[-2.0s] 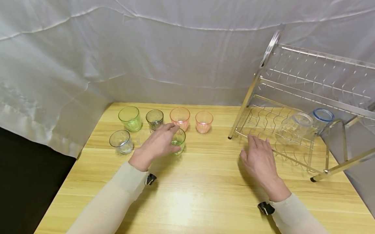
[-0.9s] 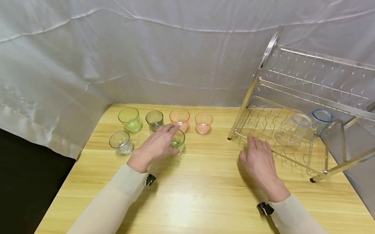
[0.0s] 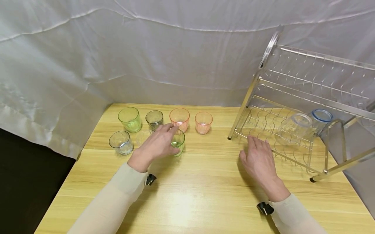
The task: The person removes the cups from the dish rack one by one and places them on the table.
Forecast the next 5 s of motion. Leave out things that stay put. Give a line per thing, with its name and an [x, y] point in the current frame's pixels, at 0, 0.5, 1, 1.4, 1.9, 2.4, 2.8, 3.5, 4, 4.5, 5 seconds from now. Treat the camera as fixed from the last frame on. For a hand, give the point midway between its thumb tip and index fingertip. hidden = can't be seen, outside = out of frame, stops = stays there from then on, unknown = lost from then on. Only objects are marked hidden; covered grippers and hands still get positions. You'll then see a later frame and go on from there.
clear plastic cup: [294, 129] [294, 129] [294, 129] [294, 129] [291, 128] [290, 127] [289, 127] [283, 123] [276, 123] [266, 125] [248, 132]

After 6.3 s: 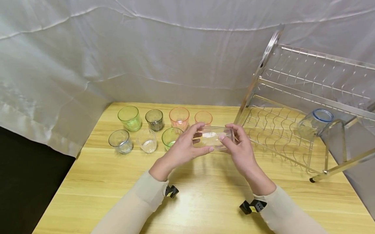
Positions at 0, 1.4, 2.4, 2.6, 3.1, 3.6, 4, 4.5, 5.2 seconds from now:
clear plastic cup: [214, 138] [204, 135] [204, 145] stops
left hand: [211, 136] [206, 133] [208, 142] [207, 143] [207, 143] [207, 143] stops
right hand: [224, 131] [245, 129] [250, 142] stops

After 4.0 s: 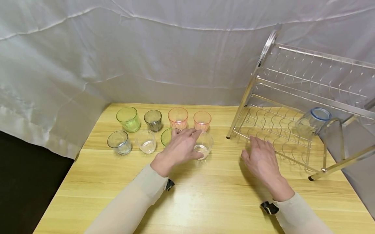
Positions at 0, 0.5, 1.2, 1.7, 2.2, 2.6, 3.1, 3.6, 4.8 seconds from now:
blue-tinted plastic cup: [312, 123] [312, 123] hidden hidden hidden [302, 121] [300, 118] [288, 117] [272, 124]

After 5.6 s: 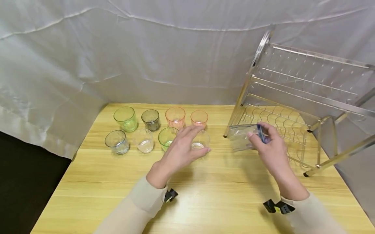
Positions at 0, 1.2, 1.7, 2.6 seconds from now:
blue-tinted plastic cup: [247, 136] [210, 160] [195, 169] [202, 170]
left hand: [209, 138] [212, 157] [201, 167] [208, 169]
right hand: [254, 127] [232, 143] [248, 138] [251, 143]

